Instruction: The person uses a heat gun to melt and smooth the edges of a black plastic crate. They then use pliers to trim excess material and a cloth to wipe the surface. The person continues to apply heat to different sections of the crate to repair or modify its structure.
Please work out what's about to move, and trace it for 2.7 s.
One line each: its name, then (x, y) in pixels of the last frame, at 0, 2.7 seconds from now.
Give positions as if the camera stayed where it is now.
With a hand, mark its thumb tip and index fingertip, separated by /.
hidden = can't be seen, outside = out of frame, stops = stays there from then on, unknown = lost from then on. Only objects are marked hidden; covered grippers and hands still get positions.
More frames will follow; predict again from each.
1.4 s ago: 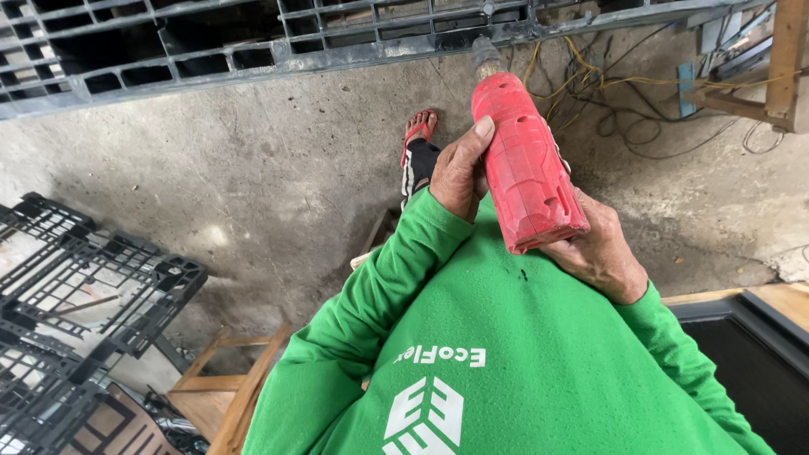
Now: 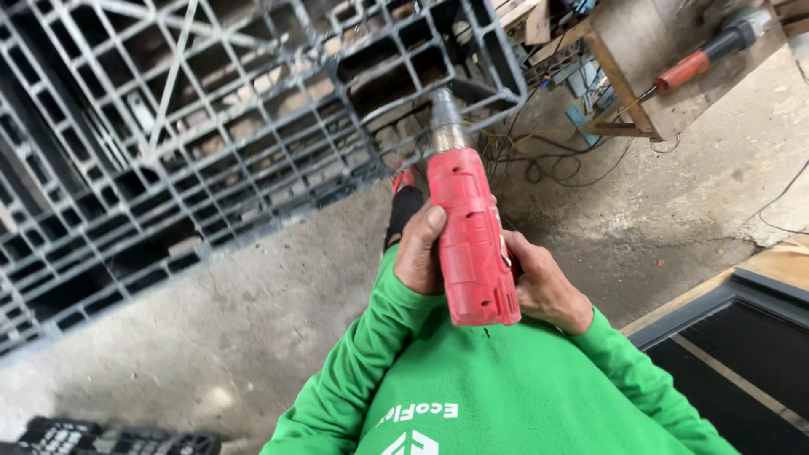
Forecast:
red heat gun: (468, 227) outside
left hand: (433, 210)/(477, 192) outside
right hand: (478, 293)/(483, 239) outside

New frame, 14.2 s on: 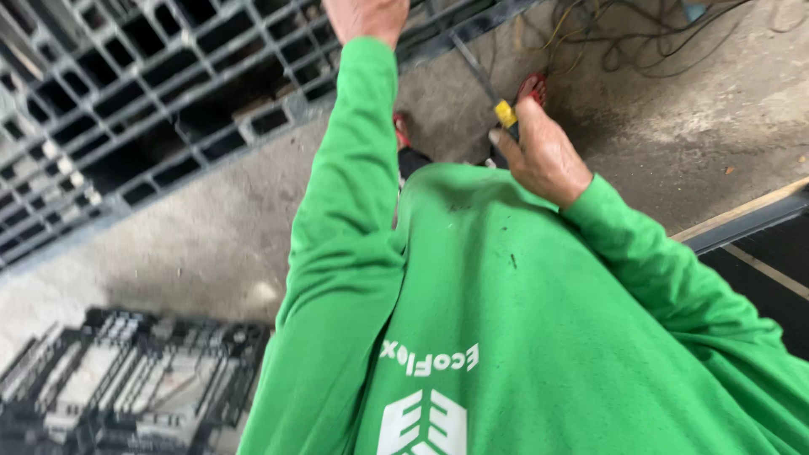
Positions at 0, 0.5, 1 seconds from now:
yellow-handled pliers: (497, 104) (757, 92) outside
right hand: (489, 137)/(509, 118) (732, 119)/(719, 107) outside

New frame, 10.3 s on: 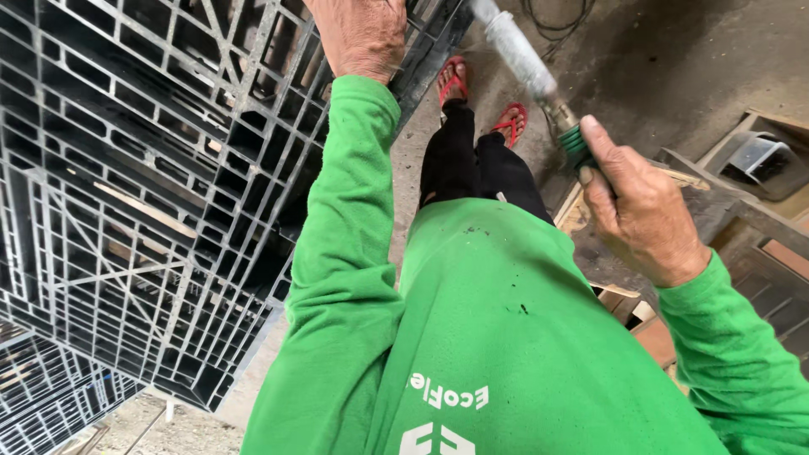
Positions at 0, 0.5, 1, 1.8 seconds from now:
soldering iron with green and black handle: (559, 116) (567, 145) (549, 156) (554, 169)
right hand: (584, 174)/(585, 116) (591, 188)/(586, 139) (587, 179)/(569, 203) (578, 210)/(569, 164)

